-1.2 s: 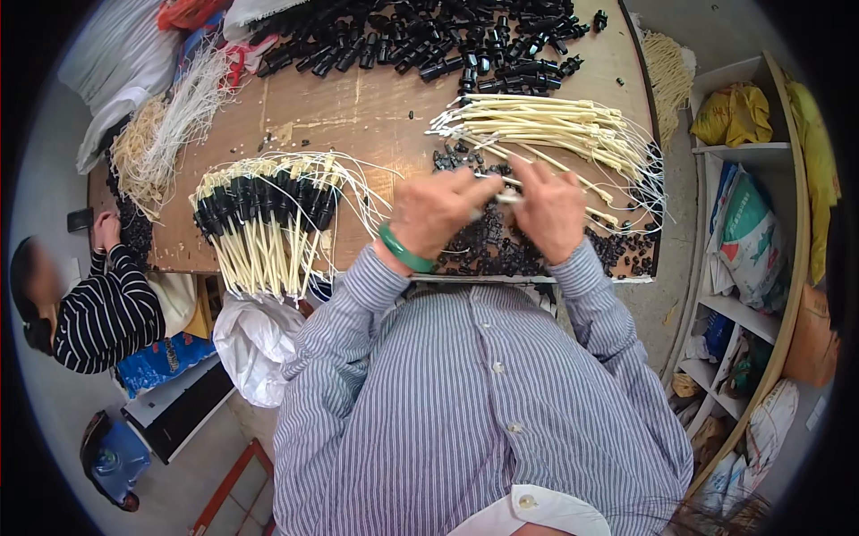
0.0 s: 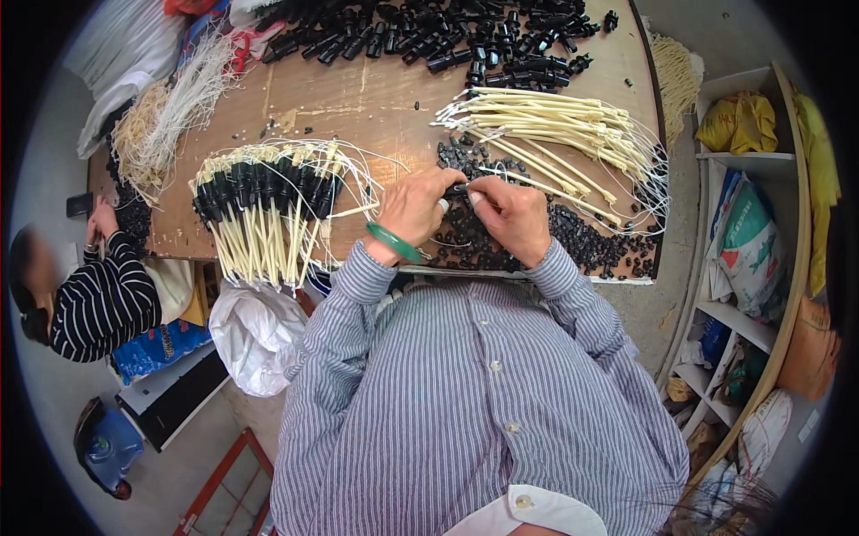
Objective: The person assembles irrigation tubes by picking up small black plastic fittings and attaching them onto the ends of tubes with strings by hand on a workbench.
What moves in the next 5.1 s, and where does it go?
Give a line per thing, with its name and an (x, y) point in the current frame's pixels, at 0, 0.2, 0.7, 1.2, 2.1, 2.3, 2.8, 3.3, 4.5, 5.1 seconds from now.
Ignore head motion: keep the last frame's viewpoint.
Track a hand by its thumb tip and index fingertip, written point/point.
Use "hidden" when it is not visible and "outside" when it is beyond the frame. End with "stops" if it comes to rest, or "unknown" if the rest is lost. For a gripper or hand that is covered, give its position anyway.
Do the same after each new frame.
cream tube with string and black fitting: (403, 201) (404, 206) (407, 211) (429, 219) (413, 200) (416, 194) (412, 190) (404, 209) hidden hidden
left hand: (436, 205)/(456, 175) (441, 212)/(464, 177) (449, 212)/(453, 202) (391, 172)/(395, 157) (466, 206)/(485, 188) (457, 199)/(470, 178) (447, 193)/(448, 185) (450, 211)/(458, 184) (430, 70)/(431, 28) (389, 126)/(400, 95)
right hand: (475, 195)/(474, 188) (469, 208)/(468, 195) (465, 209)/(464, 195) (485, 198)/(482, 195) (475, 193)/(467, 187) (476, 190)/(476, 183) (467, 199)/(467, 188) (483, 213)/(469, 187) (516, 189)/(521, 159) (557, 186)/(559, 166)

